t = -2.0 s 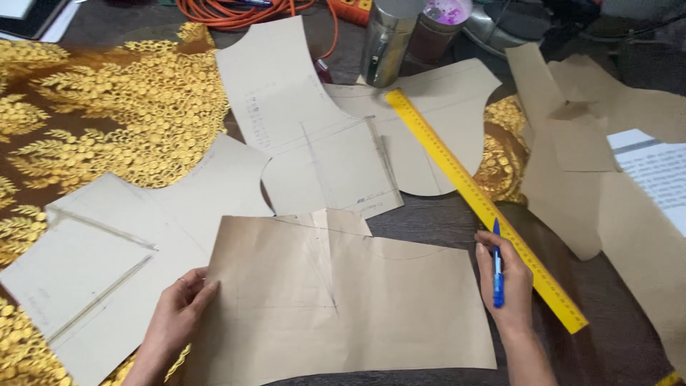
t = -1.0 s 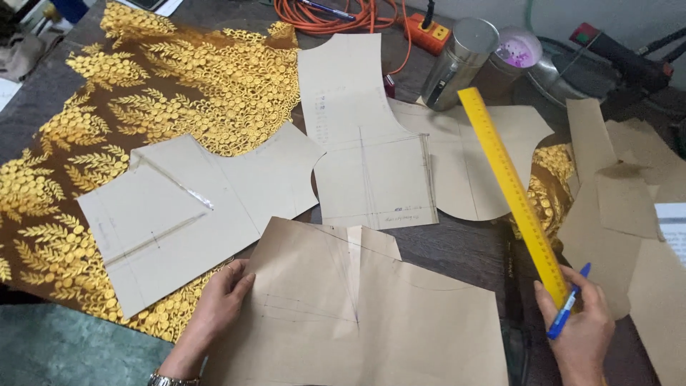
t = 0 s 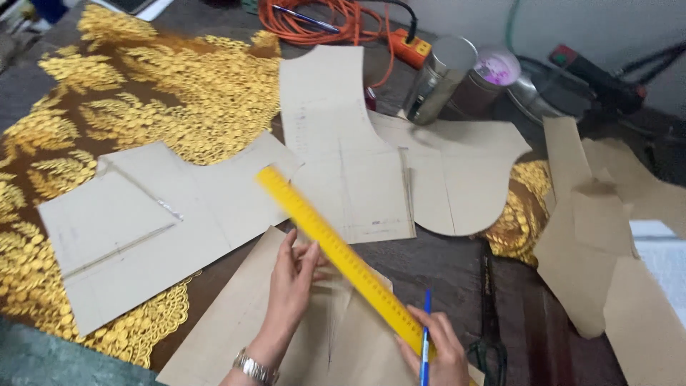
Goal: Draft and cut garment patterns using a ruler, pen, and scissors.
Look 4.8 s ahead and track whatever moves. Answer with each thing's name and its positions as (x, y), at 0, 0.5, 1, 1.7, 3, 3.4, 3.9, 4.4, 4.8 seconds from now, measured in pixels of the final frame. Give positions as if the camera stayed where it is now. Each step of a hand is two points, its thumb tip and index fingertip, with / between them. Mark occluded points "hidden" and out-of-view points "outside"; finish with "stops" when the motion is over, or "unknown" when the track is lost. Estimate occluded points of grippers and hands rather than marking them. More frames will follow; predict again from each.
yellow ruler: (348, 266) (307, 156) (306, 85) (338, 97) (229, 106) (304, 37) (255, 27) (241, 88) (230, 133)
blue ballpoint pen: (426, 341) (377, 295) (384, 306) stops
gray bodice pattern piece with handwritten notes: (338, 148) (338, 148) (338, 148) (338, 148) (338, 148) (337, 145) (335, 135) (321, 140) (312, 144)
left hand: (317, 248)/(305, 233) (309, 121)/(314, 138) (332, 143)/(339, 148) (350, 162)/(343, 141) (270, 139)/(265, 127) (289, 71)/(283, 60) (308, 24)/(308, 24) unknown
right hand: (399, 339)/(411, 306) (365, 276)/(373, 249) (382, 288)/(386, 277) (384, 287)/(386, 279) (383, 289)/(384, 281) stops

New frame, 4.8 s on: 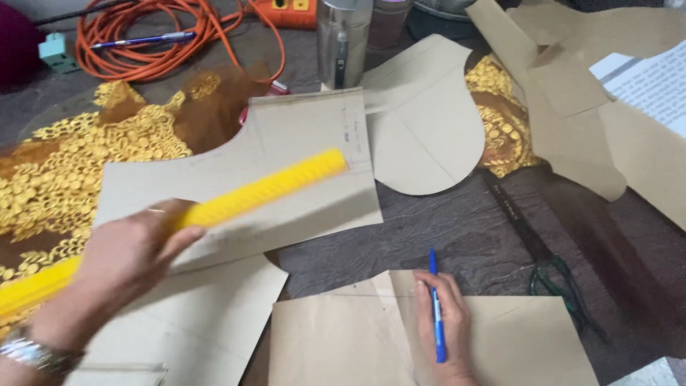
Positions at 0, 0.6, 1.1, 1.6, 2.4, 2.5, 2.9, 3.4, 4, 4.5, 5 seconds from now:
yellow ruler: (150, 236) (199, 232) (199, 230) (182, 233) outside outside (69, 368) (60, 281) outside stops
blue ballpoint pen: (436, 306) (438, 305) (438, 306) (437, 295) (316, 293) (317, 293) (391, 255) (556, 353) (556, 383) (520, 368) (532, 374)
brown paper pattern piece with dart lines: (413, 343) (413, 343) (413, 343) (413, 343) (407, 367) (408, 367) (394, 364) (357, 277) (275, 317) stops
left hand: (202, 234)/(187, 211) (267, 218)/(254, 218) (269, 218)/(255, 219) (255, 209)/(240, 214) outside outside (61, 363)/(67, 365) (49, 304)/(65, 304) outside outside outside
right hand: (422, 287)/(416, 278) (424, 286)/(417, 276) (423, 286)/(416, 276) (414, 280)/(413, 269) (300, 311)/(297, 299) (302, 310)/(298, 299) (357, 267)/(360, 263) (518, 307)/(537, 317) (527, 364)/(508, 333) (489, 359)/(479, 349) (497, 362)/(486, 349)

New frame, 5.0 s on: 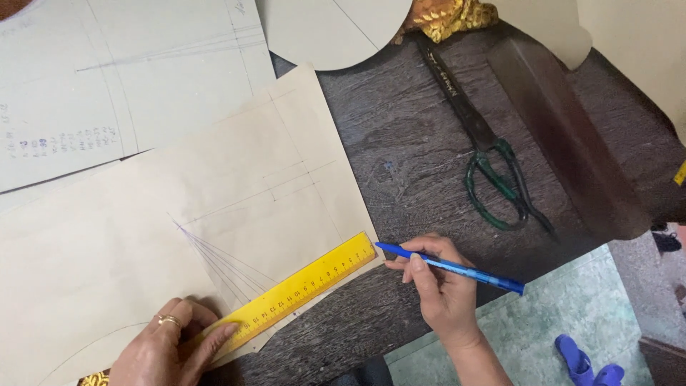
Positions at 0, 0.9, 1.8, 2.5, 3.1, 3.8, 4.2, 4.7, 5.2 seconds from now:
yellow ruler: (220, 338) (223, 338) (224, 336) (222, 338) (224, 337) (223, 339) (143, 280) (105, 277) (142, 228)
blue ballpoint pen: (450, 267) (451, 270) (451, 269) (451, 271) (451, 270) (456, 271) (453, 249) (437, 283) (441, 174)
brown paper pattern piece with dart lines: (171, 241) (171, 241) (171, 241) (171, 241) (171, 241) (171, 241) (171, 241) (209, 266) (250, 263)
left hand: (230, 328)/(215, 331) (230, 326)/(211, 333) (230, 325)/(211, 334) (231, 325)/(211, 337) (232, 326)/(211, 335) (232, 326)/(212, 334) (170, 261)/(157, 272) (148, 244)/(135, 255) (207, 199)/(188, 210)
right hand: (411, 259)/(403, 248) (415, 259)/(407, 253) (415, 259)/(405, 257) (413, 258)/(405, 257) (412, 257)/(403, 256) (417, 255)/(408, 259) (429, 223)/(416, 217) (405, 274)/(408, 270) (407, 155)/(391, 147)

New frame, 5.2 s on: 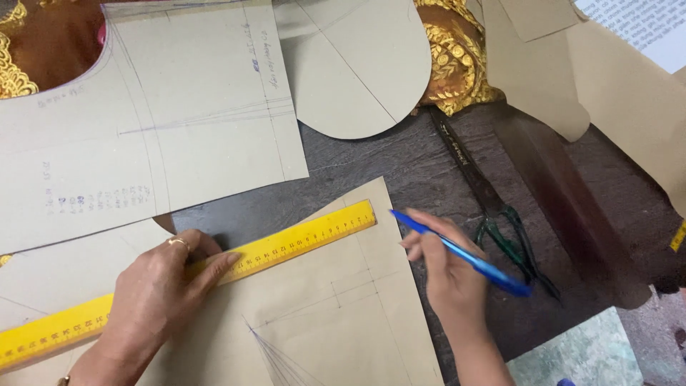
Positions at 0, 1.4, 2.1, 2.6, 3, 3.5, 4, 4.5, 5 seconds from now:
yellow ruler: (171, 287) (195, 277) (199, 277) (199, 277) (200, 277) (197, 261) (328, 245) (391, 287) (392, 290)
blue ballpoint pen: (459, 252) (442, 226) (442, 226) (443, 227) (439, 228) (460, 221) (432, 362) outside outside
left hand: (233, 259)/(214, 268) (230, 257)/(207, 271) (230, 258)/(205, 273) (229, 259)/(205, 272) (229, 258)/(207, 271) (214, 241)/(209, 250) (297, 209)/(287, 216) (380, 263)/(361, 210) (384, 276)/(369, 221)
right hand: (427, 233)/(410, 220) (412, 216)/(403, 209) (412, 216)/(403, 210) (411, 218)/(402, 212) (409, 217)/(400, 212) (432, 208)/(421, 205) (389, 365)/(406, 310) outside/(428, 382) outside

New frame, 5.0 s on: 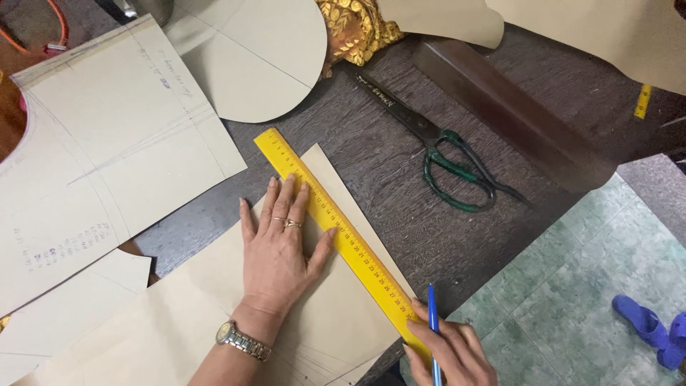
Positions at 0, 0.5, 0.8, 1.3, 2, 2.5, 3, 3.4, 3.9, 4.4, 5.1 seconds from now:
yellow ruler: (345, 241) (346, 242) (345, 240) (350, 248) (348, 246) (348, 245) (352, 249) (350, 246) (355, 250) (362, 262) (358, 252)
blue ballpoint pen: (434, 338) (440, 339) (441, 339) (448, 350) (450, 358) (451, 356) (463, 296) (368, 204) (349, 186) (413, 268) (460, 355)
left hand: (334, 231)/(306, 185) (336, 231)/(307, 186) (336, 231)/(307, 187) (339, 233)/(308, 187) (338, 233)/(309, 187) (339, 234)/(310, 186) (340, 232)/(308, 186) (337, 233)/(305, 185) (357, 244)/(308, 183) (365, 258)/(310, 187) (356, 249)/(310, 184)
right hand: (410, 336)/(410, 322) (410, 344)/(418, 326) (411, 343)/(417, 326) (412, 350)/(423, 331) (416, 352)/(428, 337) (417, 350)/(427, 338) (439, 274)/(429, 238) (344, 198)/(335, 182) (326, 181)/(313, 164) (384, 260)/(370, 244) (436, 383)/(440, 343)

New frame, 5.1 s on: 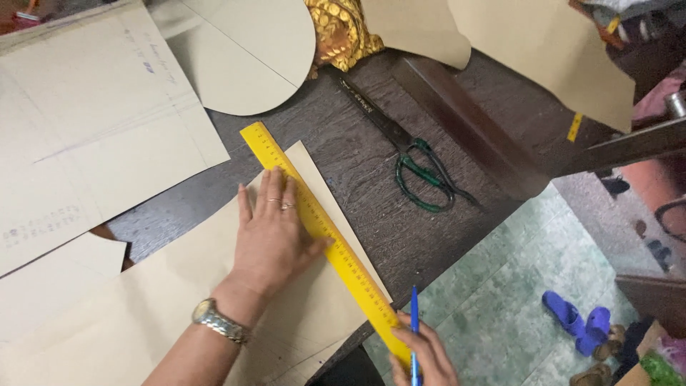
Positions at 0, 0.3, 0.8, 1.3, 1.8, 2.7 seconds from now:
yellow ruler: (330, 244) (446, 120) (437, 26) (442, 35) stops
blue ballpoint pen: (415, 336) (512, 246) (503, 80) (325, 129) (312, 132) (312, 132)
brown paper pattern piece with dart lines: (193, 300) (193, 300) (193, 300) (193, 300) (193, 300) (218, 360)
black scissors with green handles: (402, 140) (402, 140) (402, 140) (402, 140) (402, 140) (418, 151)
left hand: (330, 240)/(290, 179) (246, 281)/(227, 236) (262, 322)/(242, 292) (325, 302)/(317, 263) (342, 281)/(319, 253) (331, 254)/(290, 230)
right hand: (394, 359)/(399, 325) (477, 248)/(495, 225) (479, 93)/(489, 61) (343, 133)/(308, 115) (396, 162)/(387, 120) (427, 181)/(427, 165)

